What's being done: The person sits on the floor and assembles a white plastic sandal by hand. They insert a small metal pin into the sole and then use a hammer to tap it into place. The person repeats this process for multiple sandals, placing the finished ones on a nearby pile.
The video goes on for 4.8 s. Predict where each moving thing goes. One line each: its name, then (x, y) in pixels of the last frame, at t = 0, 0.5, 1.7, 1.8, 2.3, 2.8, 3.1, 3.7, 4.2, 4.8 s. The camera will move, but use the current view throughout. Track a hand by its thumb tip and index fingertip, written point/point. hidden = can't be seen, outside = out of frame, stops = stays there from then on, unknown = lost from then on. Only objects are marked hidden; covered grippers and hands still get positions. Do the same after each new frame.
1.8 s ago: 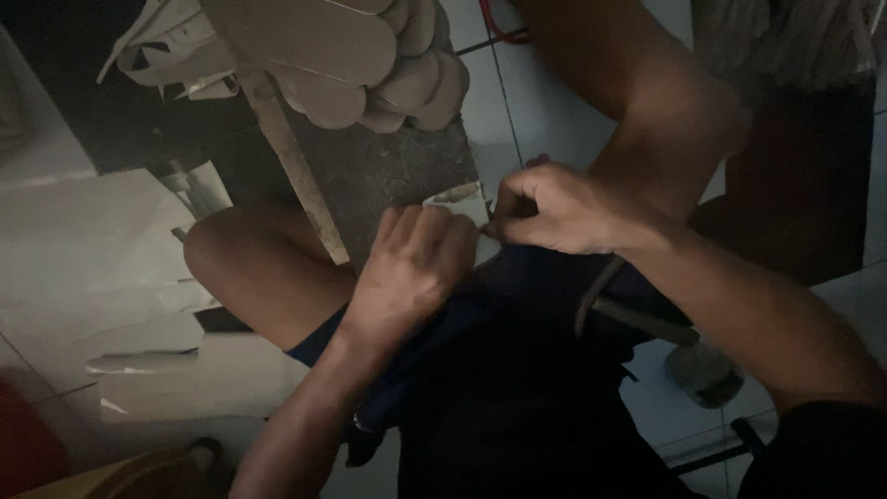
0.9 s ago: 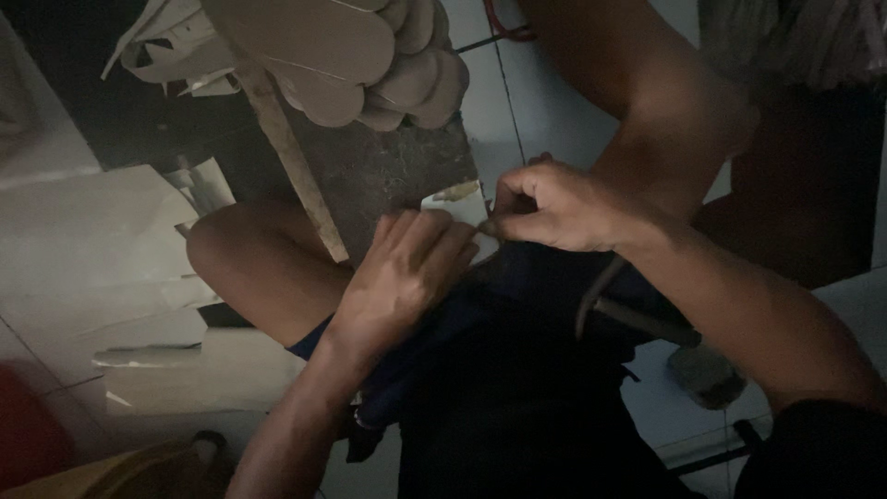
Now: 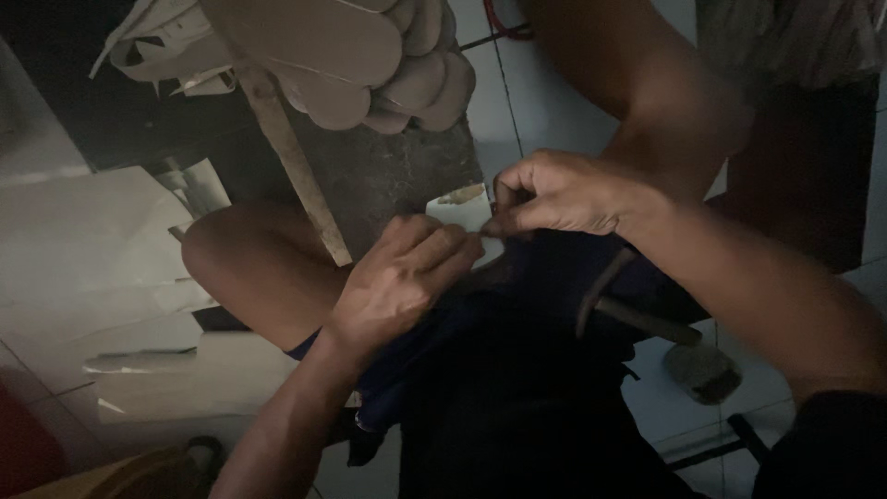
metal hammer with dark handle: (628, 315) (628, 315) (569, 242) (546, 241) (504, 242) (497, 248) (507, 225) (536, 208) (533, 221) (557, 237)
white insole with tan covering: (482, 258) (483, 259) (468, 232) (463, 229) (472, 233) (469, 236) (468, 233) stops
left hand: (451, 258)/(475, 242) (455, 262)/(472, 248) (461, 271)/(460, 232) (463, 265)/(462, 234) (464, 263)/(462, 244) (466, 261)/(459, 247) (465, 257)/(460, 243) (466, 258)/(466, 237) (472, 253)/(470, 223) (472, 260)/(467, 230)
right hand: (488, 233)/(505, 229) (489, 236)/(509, 231) (552, 278)/(563, 256) (541, 273)/(546, 235) (502, 260)/(499, 218) (491, 260)/(484, 218) (500, 250)/(504, 204) (518, 236)/(526, 195) (517, 251)/(527, 202) (532, 258)/(550, 210)

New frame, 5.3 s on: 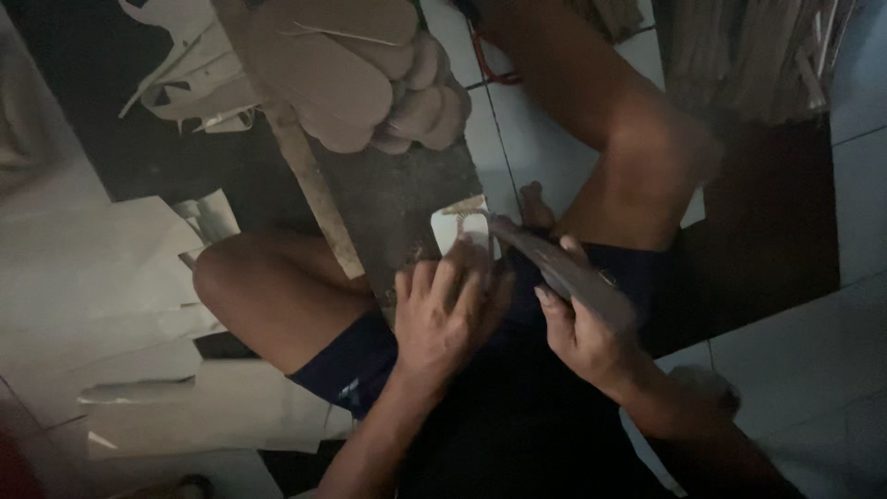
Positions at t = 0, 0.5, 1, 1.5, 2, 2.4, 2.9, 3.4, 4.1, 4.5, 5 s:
metal hammer with dark handle: (564, 272) (590, 302) (587, 308) (532, 302) (596, 304) (615, 324) (615, 337) stops
white insole with tan covering: (475, 245) (465, 218) (470, 221) (474, 222) (470, 239) (524, 277) (676, 262) (747, 168) hidden hidden hidden
white insole with tan covering: hidden hidden hidden hidden hidden hidden hidden hidden hidden (357, 52) (477, 222)
left hand: (498, 282)/(480, 259) (486, 300)/(469, 225) (484, 298)/(476, 231) (474, 300)/(478, 224) (496, 293)/(465, 237) (492, 292)/(489, 274) (534, 318)/(545, 282) (509, 234)/(513, 186) (394, 75)/(411, 32) (367, 82)/(388, 31) (478, 272)/(471, 225)
right hand: (534, 287)/(549, 241) (574, 323)/(587, 295) (565, 324)/(585, 287) (526, 315)/(519, 281) (593, 321)/(595, 283) (604, 355)/(614, 317) (711, 266)/(703, 248) (647, 276)/(644, 262) (608, 309)/(607, 288) (597, 306)/(597, 284) (499, 232)/(486, 208)

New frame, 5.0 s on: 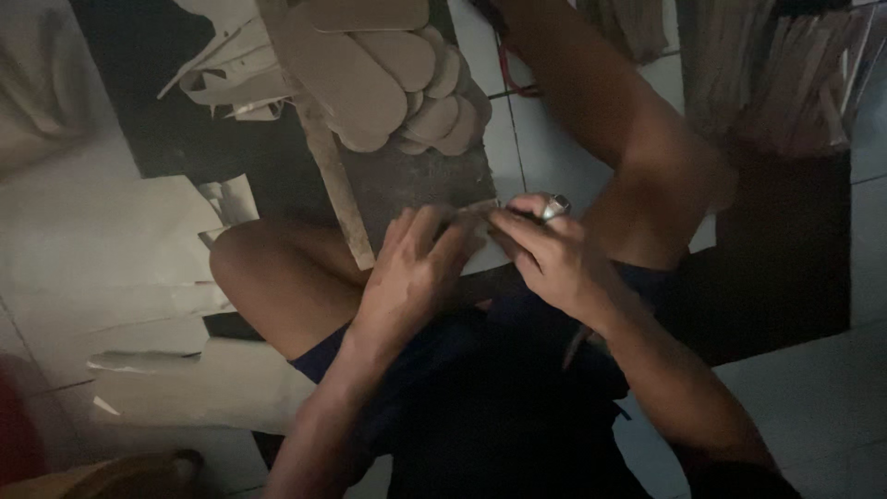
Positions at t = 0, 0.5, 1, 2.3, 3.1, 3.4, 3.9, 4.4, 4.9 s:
white insole with tan covering: (480, 222) (483, 236) (497, 234) (511, 253) (509, 257) (514, 257) (514, 259) (518, 260) (519, 264)
left hand: (476, 268)/(473, 223) (467, 252)/(474, 236) (472, 252)/(490, 229) (479, 245)/(488, 231) (493, 246)/(488, 232) (489, 250)/(489, 234) (492, 246)/(486, 235) stops
right hand: (501, 235)/(490, 209) (503, 228)/(492, 226) (506, 216)/(508, 204) (514, 241)/(516, 236) (514, 247)/(520, 244) (513, 241)/(520, 241) stops

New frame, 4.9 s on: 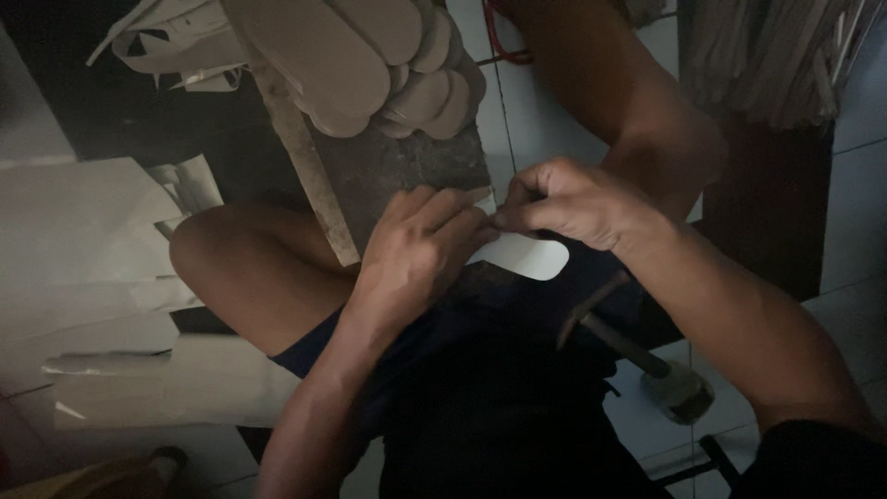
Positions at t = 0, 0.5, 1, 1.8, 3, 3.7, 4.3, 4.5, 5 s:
white insole with tan covering: (513, 249) (510, 254) (508, 257) (503, 262) (496, 265) (490, 268) (483, 272) stops
right hand: (499, 221)/(510, 224) (501, 221)/(506, 223) (502, 223)/(507, 225) (516, 233)/(514, 224) (501, 227)/(508, 227) (515, 233)/(513, 226) (508, 233)/(509, 230) (497, 227)/(502, 229) (501, 232)/(505, 229)

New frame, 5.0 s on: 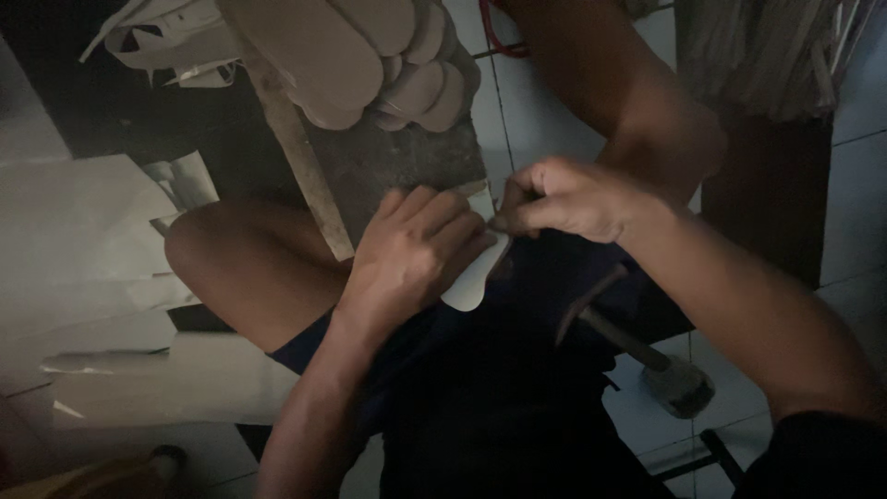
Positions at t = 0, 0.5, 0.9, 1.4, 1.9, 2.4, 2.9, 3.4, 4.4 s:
white insole with tan covering: (478, 269) (477, 268) (473, 268) (480, 257) (486, 250) (488, 243) (487, 240) (500, 230) (494, 238)
left hand: (486, 237)/(475, 230) (486, 240)/(475, 231) (483, 240)/(476, 230) (483, 243)/(478, 231) (474, 250)/(483, 234) (476, 243)/(487, 230) (479, 239)/(494, 216) (480, 240)/(505, 215) (479, 232)/(474, 213)
right hand: (503, 228)/(508, 226) (507, 230)/(506, 225) (511, 231)/(510, 228) (504, 229)/(510, 224) (508, 226)/(517, 221) (502, 191)/(499, 201) (496, 190)/(500, 198) (510, 173)/(512, 183) (485, 222)/(495, 224)

